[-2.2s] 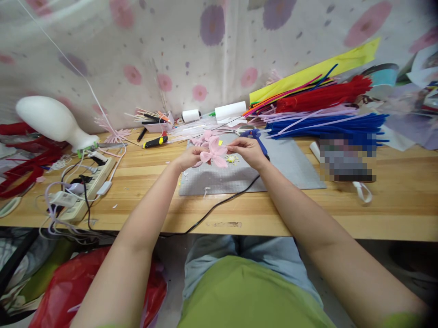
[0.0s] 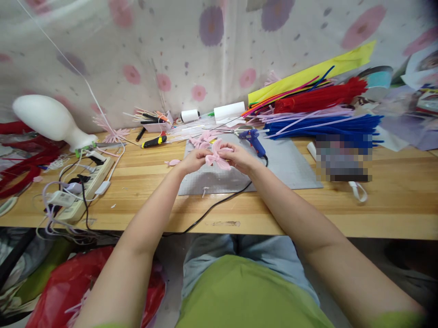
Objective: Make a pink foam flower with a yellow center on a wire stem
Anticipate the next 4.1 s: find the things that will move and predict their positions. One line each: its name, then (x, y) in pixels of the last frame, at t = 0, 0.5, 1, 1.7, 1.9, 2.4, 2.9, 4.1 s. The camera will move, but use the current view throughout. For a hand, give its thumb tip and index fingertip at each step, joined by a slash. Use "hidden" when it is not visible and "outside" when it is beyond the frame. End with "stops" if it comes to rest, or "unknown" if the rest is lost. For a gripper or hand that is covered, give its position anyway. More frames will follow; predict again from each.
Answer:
pink flower on wire stem: (217, 158) (208, 127) (201, 120) (201, 144) (201, 144) (201, 142) (166, 122) (150, 141)
left hand: (214, 161)/(213, 165) (208, 131)/(204, 136) (204, 121)/(205, 124) (203, 144)/(206, 144) (204, 144)/(206, 146) (204, 144)/(207, 144) (171, 121)/(174, 122) (152, 149)/(153, 152)
right hand: (217, 155)/(220, 149) (237, 132)/(225, 144) (215, 147)/(213, 154) (213, 159)/(213, 164) (212, 161)/(213, 166) (211, 161)/(215, 162) (216, 156)/(220, 159) (170, 166)/(177, 163)

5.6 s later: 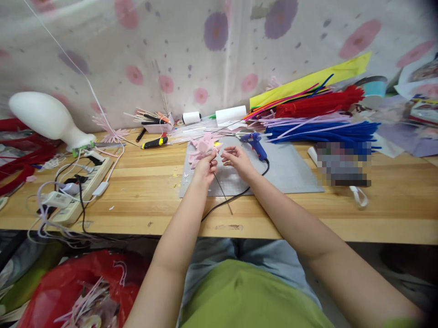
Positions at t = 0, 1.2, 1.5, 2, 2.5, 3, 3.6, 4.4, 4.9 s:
left hand: (219, 149)/(216, 152) (221, 150)/(221, 156) (222, 149)/(222, 154) (228, 151)/(228, 157) (228, 148)/(226, 155) (230, 153)/(228, 155) (224, 147)/(226, 151) (216, 150)/(216, 153) (218, 152)/(220, 152)
right hand: (221, 153)/(225, 151) (219, 157)/(225, 162) (221, 158)/(225, 161) (217, 149)/(225, 153) (215, 148)/(220, 143) (215, 147)/(220, 145) (212, 145)/(219, 147) (212, 154)/(217, 158) (218, 157)/(220, 156)

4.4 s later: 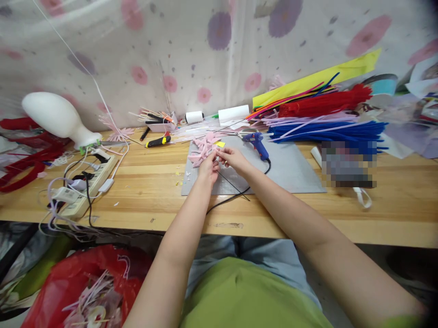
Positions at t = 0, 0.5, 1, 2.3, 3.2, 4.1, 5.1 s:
pink flower on wire stem: (205, 150) (204, 152) (203, 153) (191, 157) stops
blue hot glue gun: (256, 142) (256, 142) (256, 142) (256, 140) (236, 154) stops
left hand: (218, 149)/(217, 152) (220, 151)/(222, 151) (215, 150)/(218, 153) (200, 156)/(198, 158) (207, 157)/(202, 157) stops
right hand: (214, 153)/(219, 157) (220, 156)/(222, 155) (220, 155)/(224, 156) (251, 146)/(262, 144) (228, 159)/(235, 166) stops

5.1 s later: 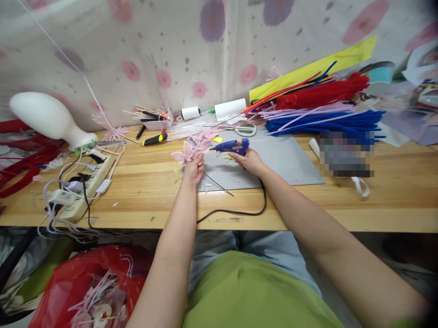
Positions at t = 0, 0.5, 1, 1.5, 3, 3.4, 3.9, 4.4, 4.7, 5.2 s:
pink flower on wire stem: (188, 154) (187, 154) (189, 154) (188, 154) (200, 136) (201, 138) (205, 140) (204, 142) (203, 143) (204, 153)
single pink petal: hidden hidden (204, 153) (204, 152) (208, 144) (216, 153) (218, 151) (225, 141) (225, 144) (218, 151)
blue hot glue gun: (234, 147) (232, 146) (230, 148) (236, 145) (247, 134) stops
left hand: (205, 153)/(199, 156) (205, 153)/(199, 156) (206, 153)/(200, 154) (204, 153)/(198, 156) (209, 144)/(203, 143) (215, 153)/(213, 147) (215, 156)/(213, 148) unknown
right hand: (228, 153)/(233, 158) (225, 154)/(233, 159) (225, 156)/(232, 160) (229, 152)/(235, 156) (242, 142)/(247, 140) (229, 149)/(238, 149) (215, 159)/(216, 157) (222, 143)/(227, 144) (222, 146)/(225, 145) (218, 147)/(221, 145)

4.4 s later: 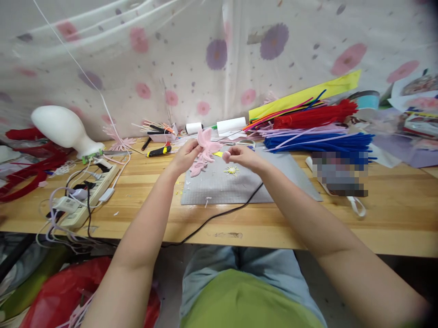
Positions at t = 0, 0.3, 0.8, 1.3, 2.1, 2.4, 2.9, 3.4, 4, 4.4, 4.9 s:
pink flower on wire stem: (206, 157) (206, 158) (206, 167) (206, 170) (207, 171) (207, 171) (209, 169) stops
single pink petal: (226, 157) (226, 160) (219, 165) (221, 166) (218, 168) (218, 167) (218, 166) (219, 165) hidden hidden hidden
right hand: (223, 158)/(228, 159) (223, 161)/(226, 160) (219, 162)/(222, 159) (217, 167)/(219, 164) (213, 170)/(215, 167) (213, 169)/(215, 167) (212, 168)/(214, 165) (213, 169)/(213, 165) (214, 168)/(214, 166) (217, 160)/(215, 160) (213, 160)/(214, 162)

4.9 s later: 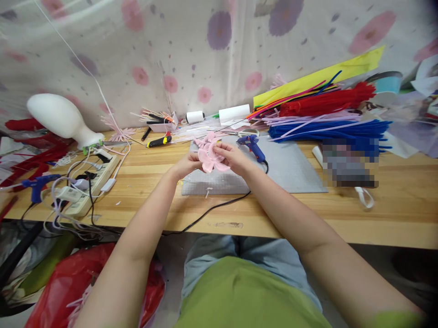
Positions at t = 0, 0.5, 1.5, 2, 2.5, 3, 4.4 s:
pink flower on wire stem: (211, 159) (211, 158) (197, 152) (199, 153) (199, 154) (204, 159) (203, 149)
left hand: (212, 165)/(210, 166) (211, 165)/(208, 166) (198, 160)/(193, 165) (199, 159)/(195, 165) (201, 160)/(196, 165) (202, 167)/(199, 170) (203, 156)/(198, 162)
right hand: (213, 149)/(215, 152) (210, 149)/(212, 151) (202, 154)/(204, 154) (201, 148)/(201, 152) (202, 159)/(204, 158) (203, 154)/(203, 145) (209, 137)/(213, 139)

